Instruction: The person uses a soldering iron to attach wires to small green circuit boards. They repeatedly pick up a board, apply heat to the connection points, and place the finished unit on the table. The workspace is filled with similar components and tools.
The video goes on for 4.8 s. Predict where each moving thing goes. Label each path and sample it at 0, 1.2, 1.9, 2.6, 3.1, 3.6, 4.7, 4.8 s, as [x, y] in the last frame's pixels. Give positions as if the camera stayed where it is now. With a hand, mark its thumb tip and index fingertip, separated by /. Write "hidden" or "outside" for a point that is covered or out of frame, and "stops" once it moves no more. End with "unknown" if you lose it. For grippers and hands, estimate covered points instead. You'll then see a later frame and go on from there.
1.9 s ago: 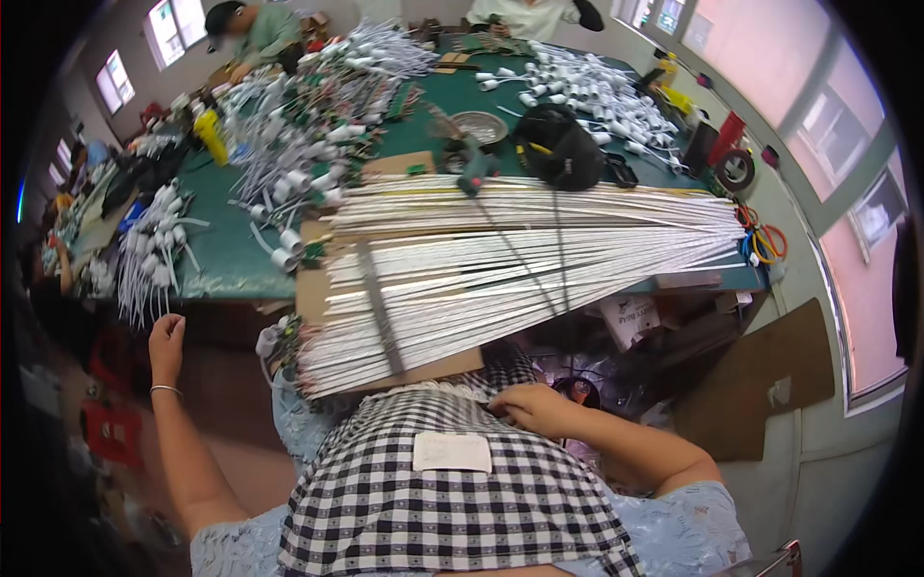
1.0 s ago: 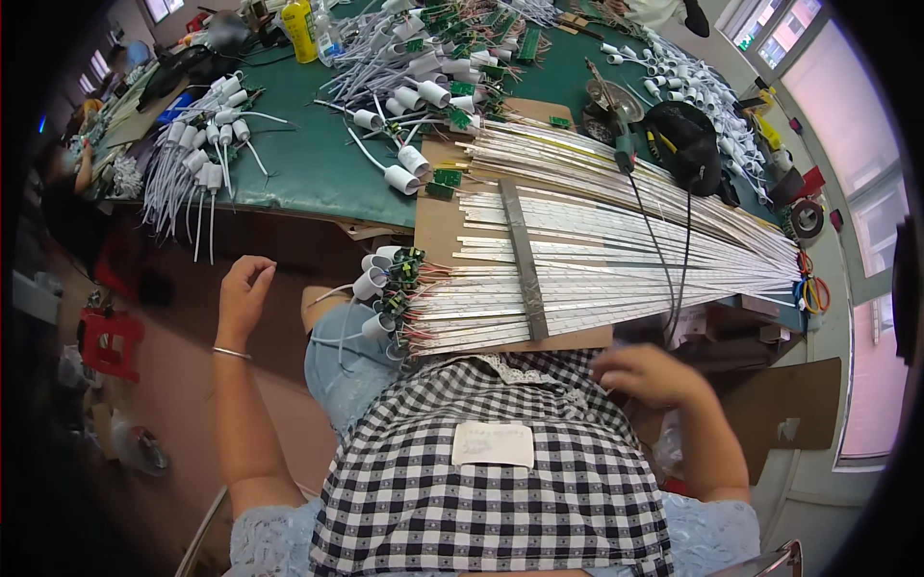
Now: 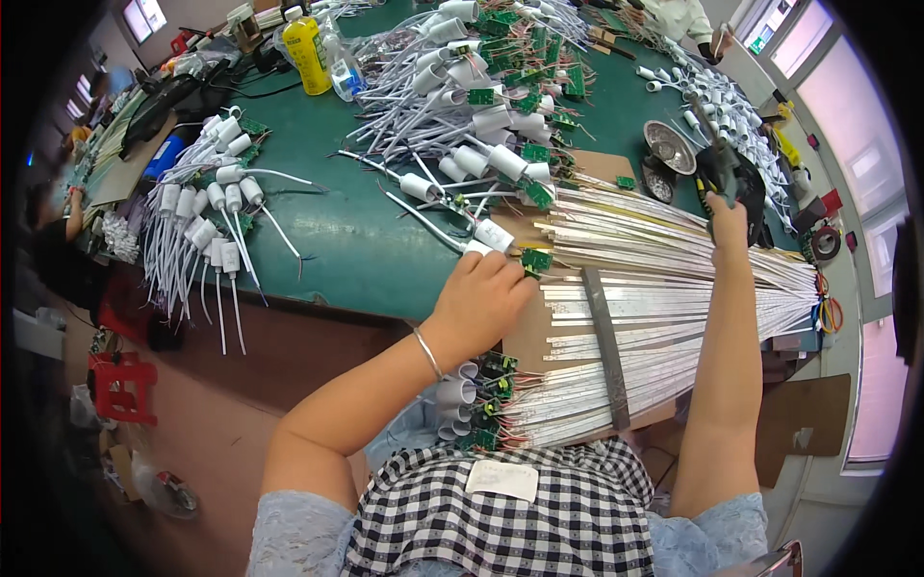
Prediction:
green soldering gun: [723, 166] [733, 327] [677, 350] [669, 344] [600, 287] [598, 289] [617, 302] [619, 302]
white end cap with cable and green circuit board: [419, 186] [415, 189] [452, 288] [455, 284] [481, 299] [483, 313] stops
left hand: [516, 301]/[527, 287] [460, 189]/[455, 183] [527, 299]/[526, 294] [525, 300]/[528, 293] [543, 329]/[547, 319] [538, 349]/[547, 342] [514, 333]/[514, 290] [512, 334]/[513, 291]
right hand: [708, 193]/[714, 197] [709, 366]/[715, 344] [653, 392]/[655, 366] [647, 391]/[647, 361] [559, 348]/[565, 326] [560, 350]/[565, 331] [568, 359]/[569, 335] [569, 358]/[570, 335]

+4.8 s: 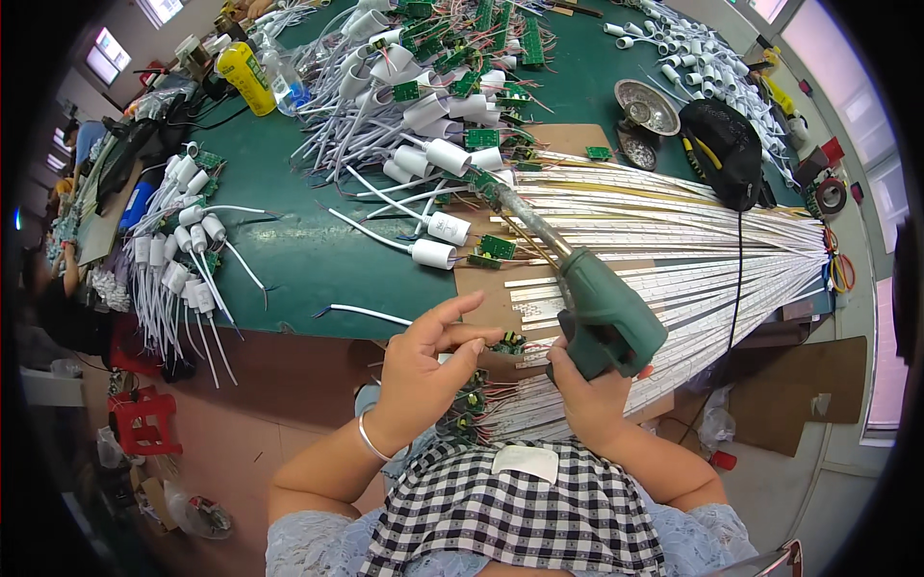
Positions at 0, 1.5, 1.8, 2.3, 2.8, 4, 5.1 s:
green soldering gun: [598, 296] [650, 285] [654, 282] [653, 281] [655, 281] [666, 284] [656, 285]
white end cap with cable and green circuit board: [433, 333] [478, 320] stops
left hand: [476, 346]/[474, 297] [581, 445]/[599, 343] [583, 449]/[600, 339] [578, 455]/[586, 327] [563, 448]/[569, 307] [553, 387]/[563, 294] [565, 386]/[550, 284]
right hand: [547, 362]/[545, 338] [603, 344]/[616, 309] [609, 341]/[621, 305] [612, 336]/[622, 303] [612, 336]/[624, 306] [606, 346]/[625, 309] [594, 355]/[611, 318]

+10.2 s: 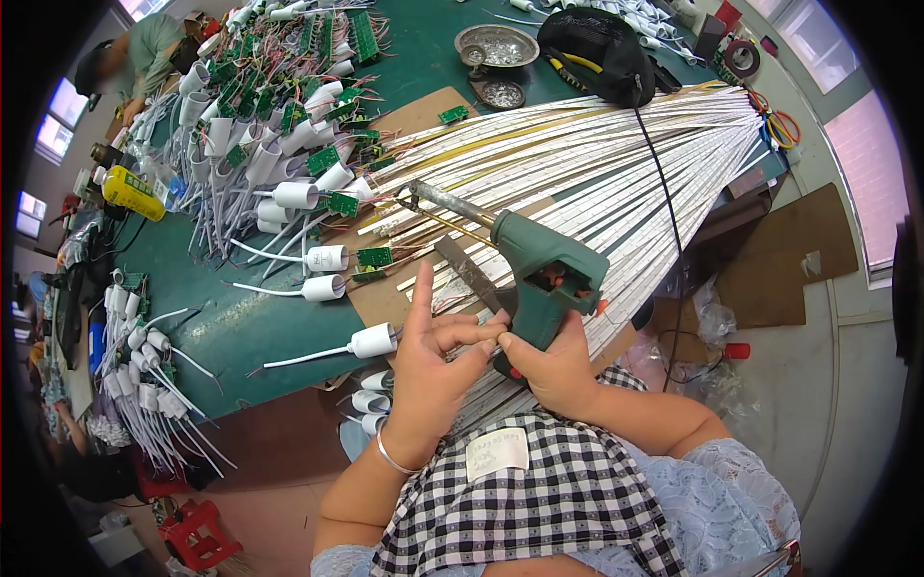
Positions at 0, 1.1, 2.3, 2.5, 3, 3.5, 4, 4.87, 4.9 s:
green soldering gun: [534, 248] [534, 253] [532, 253] [533, 253] [535, 252] [537, 252] [594, 241] [607, 247] [607, 246]
left hand: [488, 343]/[423, 277] [484, 350]/[427, 272] [491, 343]/[424, 275] [490, 342]/[424, 276] [489, 343]/[426, 275] [488, 345]/[430, 274] [399, 341]/[375, 276] [457, 325]/[441, 292] [456, 323]/[443, 291]
right hand: [501, 338]/[502, 313] [505, 339]/[502, 319] [501, 340]/[496, 323] [500, 341]/[496, 324] [498, 338]/[498, 323] [499, 338]/[499, 324] [543, 323]/[537, 304] [574, 325]/[569, 289] [575, 324]/[570, 288]

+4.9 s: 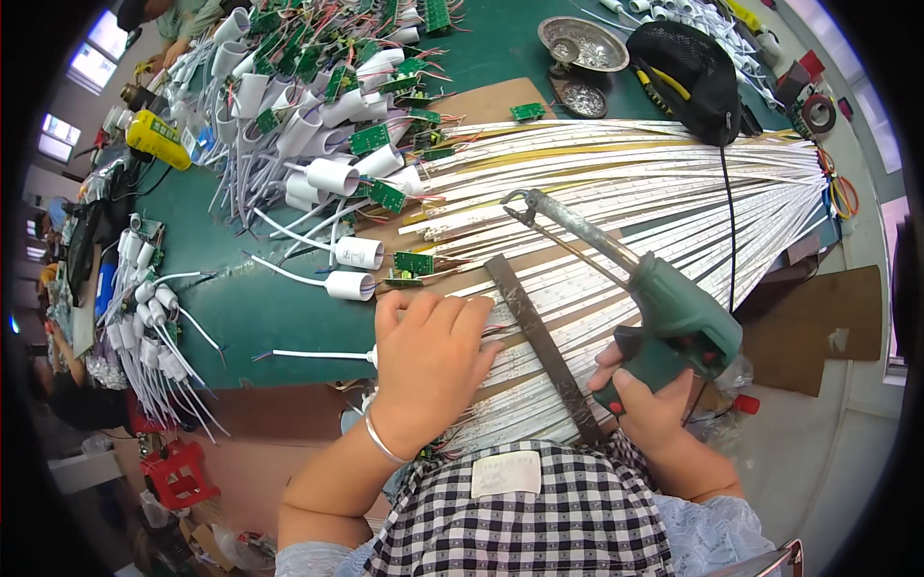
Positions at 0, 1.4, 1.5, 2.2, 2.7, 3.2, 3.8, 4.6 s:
green soldering gun: [668, 300] [672, 333] [663, 337] [633, 371] [599, 379] [592, 370] [584, 374] [609, 364]
white end cap with cable and green circuit board: [380, 356] [334, 354] stops
left hand: [491, 347]/[484, 312] [431, 314]/[427, 309] stops
right hand: [615, 376]/[619, 336] [626, 400]/[630, 358] [624, 406]/[621, 366] [608, 418]/[597, 371] [577, 426]/[568, 404] [575, 423]/[566, 400] [573, 422]/[568, 397] [590, 420]/[588, 391]

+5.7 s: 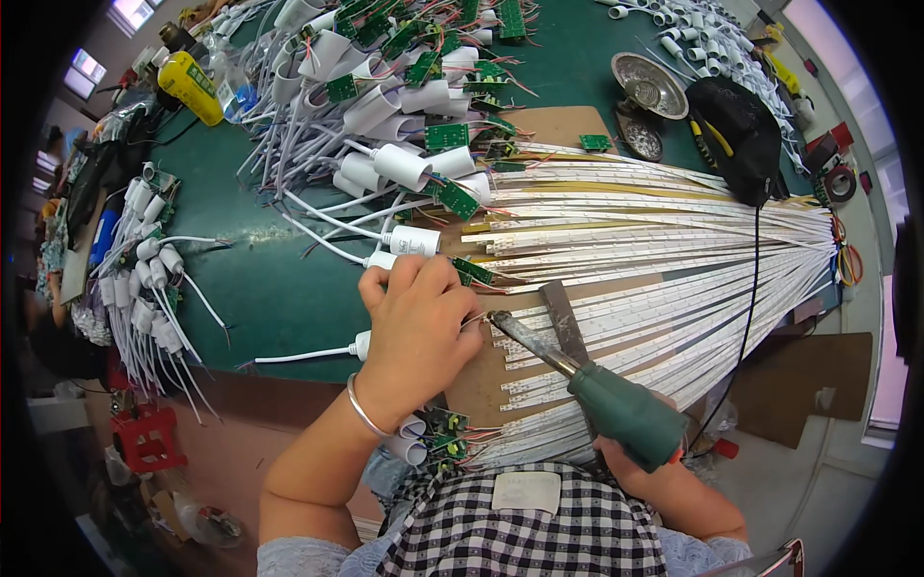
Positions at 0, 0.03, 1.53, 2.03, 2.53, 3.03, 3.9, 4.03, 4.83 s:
green soldering gun: [611, 401] [611, 401] [644, 392] [644, 393] [625, 398] [612, 398] [682, 387] [684, 390] [699, 376]
left hand: [467, 326]/[465, 319] [467, 326]/[465, 319] [466, 323]/[462, 320] [467, 326]/[469, 321] [466, 329]/[472, 328] [466, 332]/[471, 334] [465, 324]/[473, 322] [464, 323]/[472, 319] [486, 207]/[492, 201]
right hand: [595, 443]/[592, 420] [595, 443]/[592, 419] [613, 443]/[615, 418] [612, 444]/[615, 417] [605, 442]/[604, 416] [601, 437]/[596, 412] [653, 433]/[657, 383] [654, 437]/[665, 385] [669, 423]/[683, 373]

